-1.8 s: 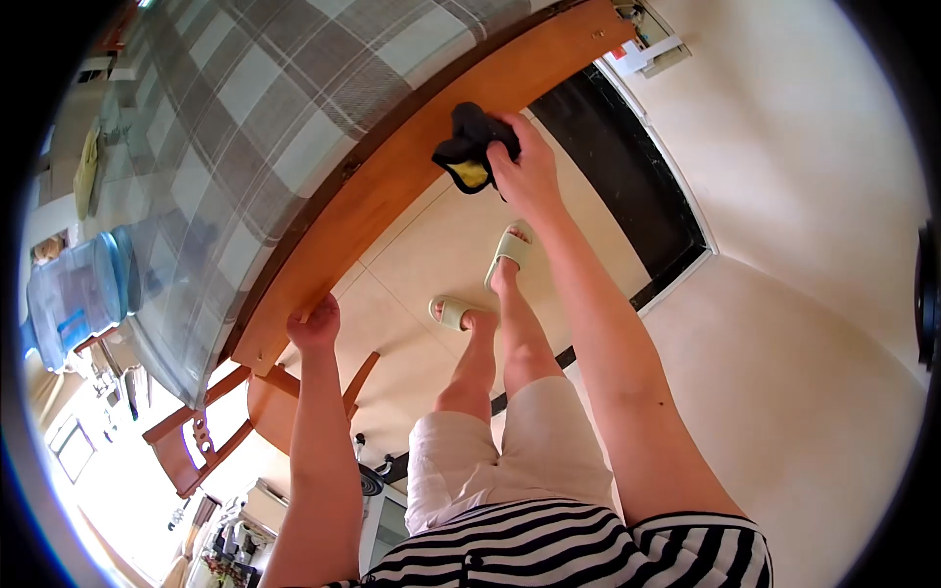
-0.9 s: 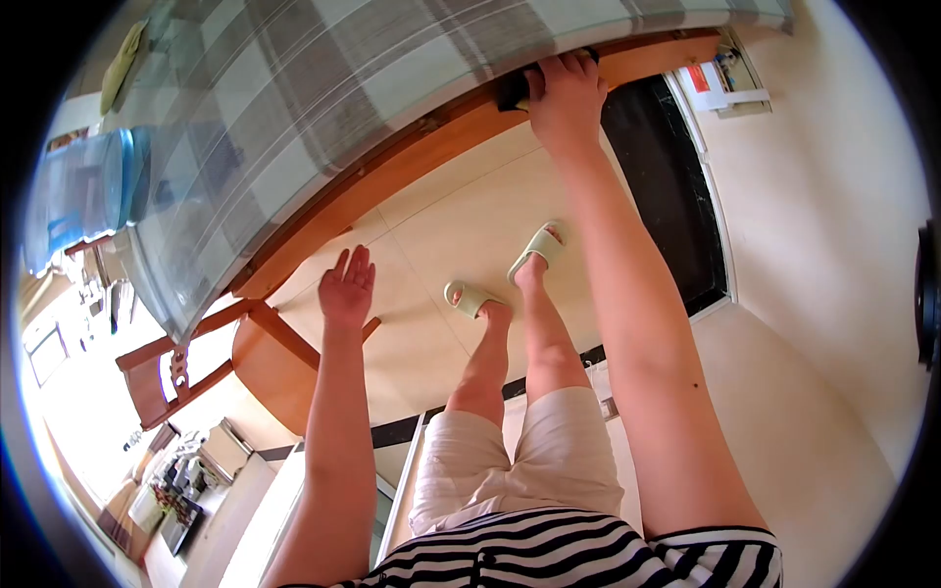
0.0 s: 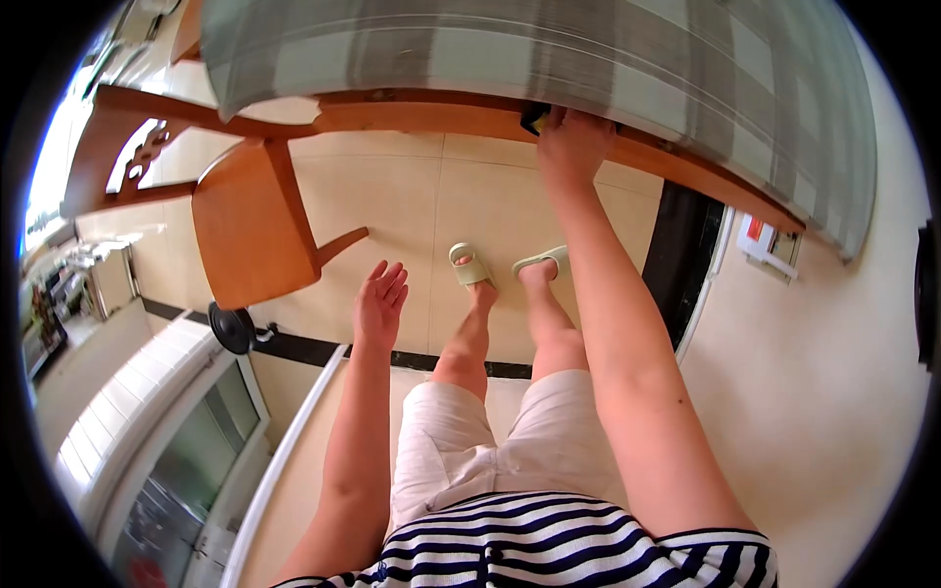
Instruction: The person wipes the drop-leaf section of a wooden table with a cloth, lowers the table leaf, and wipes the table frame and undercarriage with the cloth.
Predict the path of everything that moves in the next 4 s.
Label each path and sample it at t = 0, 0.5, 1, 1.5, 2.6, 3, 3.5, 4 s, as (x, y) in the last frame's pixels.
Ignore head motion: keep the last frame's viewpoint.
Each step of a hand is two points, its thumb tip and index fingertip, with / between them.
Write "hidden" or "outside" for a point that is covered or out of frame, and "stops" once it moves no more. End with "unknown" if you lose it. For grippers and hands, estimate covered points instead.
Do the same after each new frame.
black and yellow cloth: (540, 119) (456, 110) (506, 113) (493, 116) (556, 130) (571, 129) (624, 162) (493, 238)
left hand: (377, 278)/(384, 261) (369, 314)/(373, 298) (394, 336)/(398, 320) (431, 353)/(434, 340) (432, 357)/(434, 344) (429, 346)/(430, 332) (453, 322)/(456, 304) (443, 240)/(459, 216)
right hand: (555, 99)/(568, 86) (448, 90)/(475, 66) (493, 92)/(511, 61) (491, 98)/(484, 66) (568, 123)/(555, 90) (581, 132)/(573, 96) (632, 145)/(624, 115) (512, 208)/(486, 186)

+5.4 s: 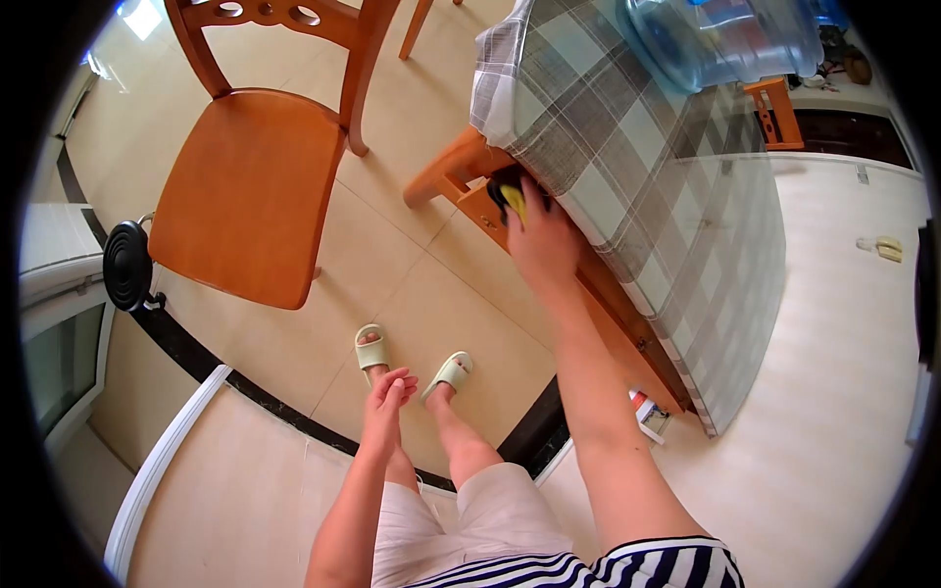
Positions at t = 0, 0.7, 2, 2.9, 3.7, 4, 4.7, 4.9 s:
black and yellow cloth: (510, 193) (486, 230) (491, 191) (572, 277) (551, 262) (541, 260) (538, 268) (534, 270)
left hand: (399, 378)/(408, 370) (445, 277)/(430, 250) (497, 206)/(487, 186) (559, 290)/(565, 271) (538, 283)/(543, 268) (521, 270)/(517, 261) stops
right hand: (513, 215)/(526, 183) (508, 202)/(507, 205) (505, 197)/(509, 179) (577, 282)/(582, 255) (572, 270)/(577, 250) (569, 258)/(567, 257) (552, 250)/(567, 222) (544, 263)/(561, 229)

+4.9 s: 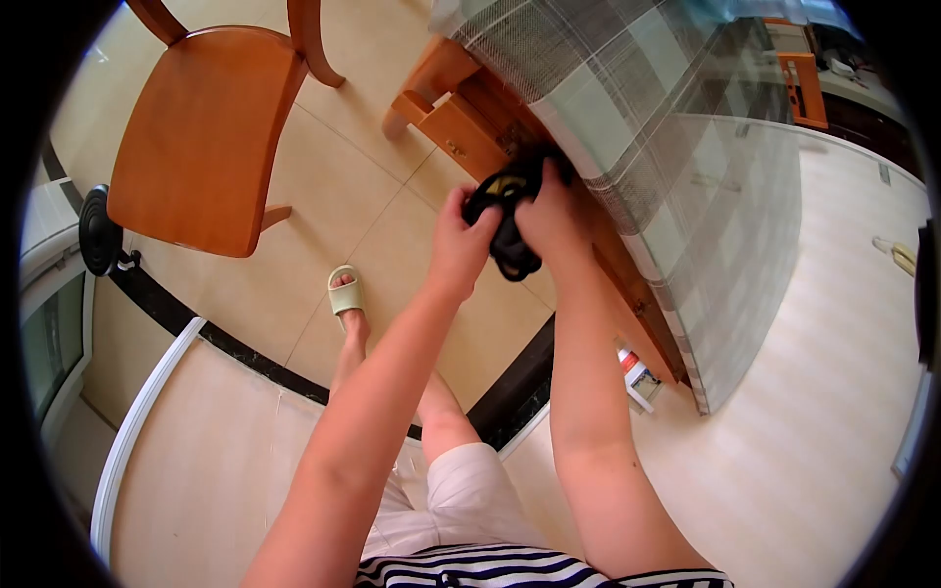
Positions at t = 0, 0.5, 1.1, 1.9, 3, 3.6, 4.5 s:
black and yellow cloth: (510, 209) (496, 223) (505, 226) (594, 288) (616, 282) (619, 298) (639, 314)
left hand: (497, 206)/(485, 195) (475, 226)/(467, 210) (484, 236)/(473, 217) (578, 305)/(573, 279) (608, 269)/(618, 252) (610, 280)/(620, 262) (606, 280)/(616, 267)
right hand: (524, 201)/(549, 161) (505, 222)/(544, 186) (523, 227)/(553, 177) (598, 281)/(610, 263) (602, 304)/(635, 286) (596, 323)/(640, 314) (635, 315)/(638, 306)

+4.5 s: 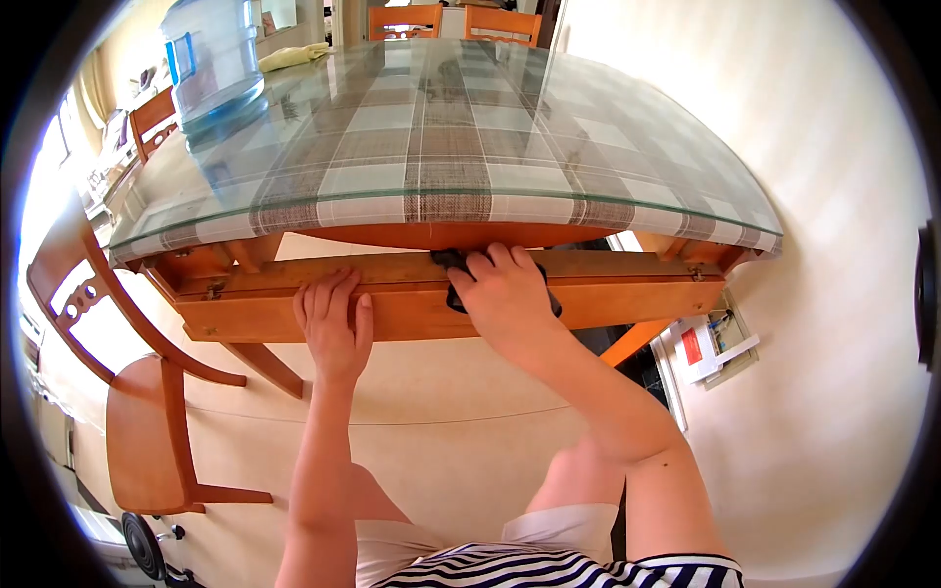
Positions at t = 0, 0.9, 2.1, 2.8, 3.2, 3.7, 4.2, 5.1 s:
black and yellow cloth: (478, 281) (621, 264) (533, 275) (504, 281) (615, 260) (640, 267) (675, 279) (580, 262)
right hand: (472, 287)/(464, 277) (632, 280)/(613, 258) (545, 282)/(535, 263) (518, 282)/(504, 264) (618, 273)/(610, 256) (641, 284)/(636, 264) (692, 286)/(685, 256) (510, 277)/(513, 263)

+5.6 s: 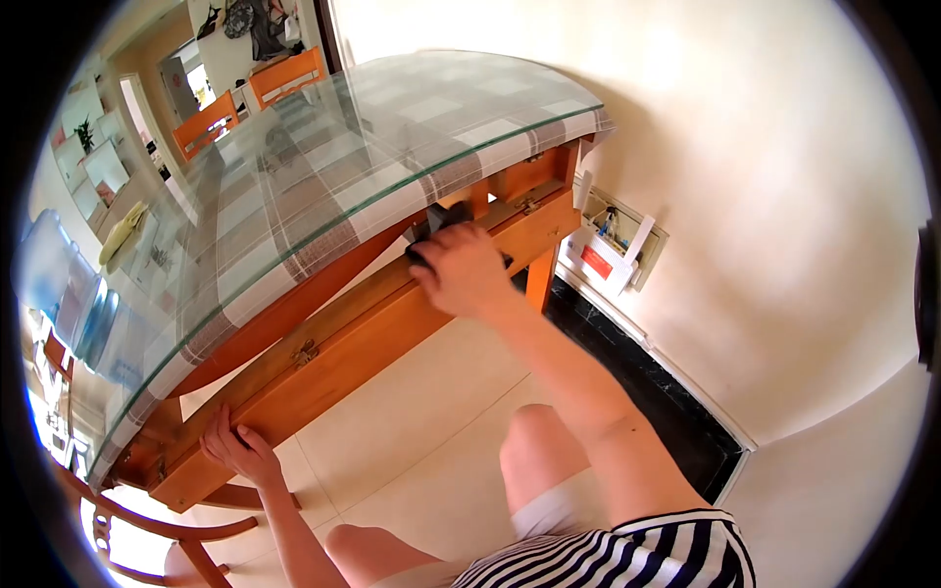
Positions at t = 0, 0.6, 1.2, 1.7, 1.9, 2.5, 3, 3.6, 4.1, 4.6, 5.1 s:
black and yellow cloth: (438, 238) (528, 209) (523, 244) (517, 253) (491, 285) (502, 268) (525, 206) (537, 202) (560, 233) (595, 234) (582, 227)
right hand: (421, 273)/(422, 252) (519, 186)/(531, 172) (500, 218)/(499, 208) (504, 232)/(495, 225) (485, 250)/(469, 242) (498, 239)/(477, 229) (545, 207)/(509, 205) (550, 203)/(531, 198) (558, 202)/(538, 190) (597, 202)/(584, 188) (568, 191)/(566, 191)

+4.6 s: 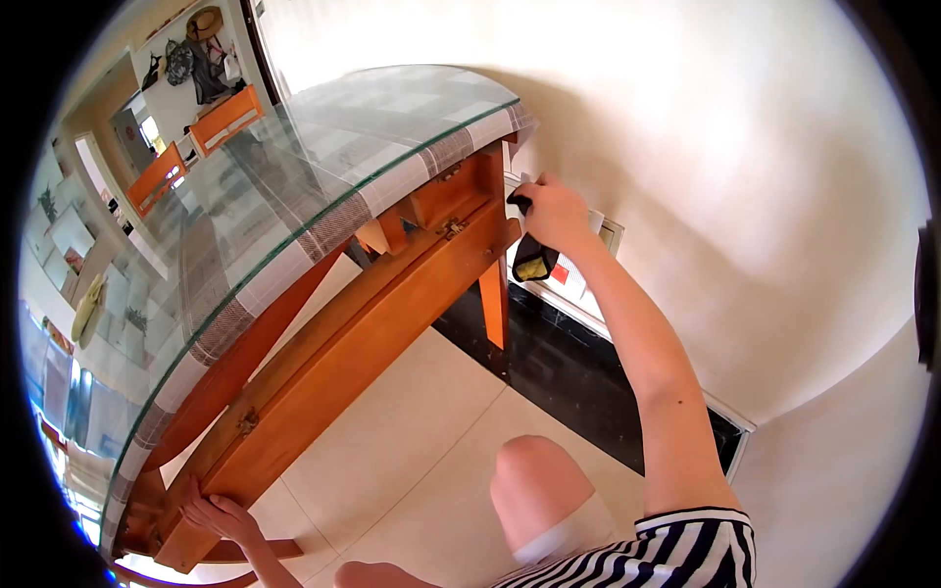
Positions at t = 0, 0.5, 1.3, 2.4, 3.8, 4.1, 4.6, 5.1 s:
black and yellow cloth: (532, 245) (515, 241) (484, 234) (487, 241) (503, 226) (498, 219) (504, 216) (509, 219)
left hand: (206, 495)/(189, 478) (208, 496)/(189, 480) (206, 495)/(189, 478) (209, 494)/(185, 477) (266, 405)/(245, 380) (285, 405)/(260, 382) stops
right hand: (529, 209)/(513, 196) (496, 203)/(495, 202) (471, 176)/(472, 152) (458, 182)/(432, 171) (497, 177)/(502, 168) (475, 174)/(473, 149) (490, 164)/(483, 159) (493, 164)/(474, 146)

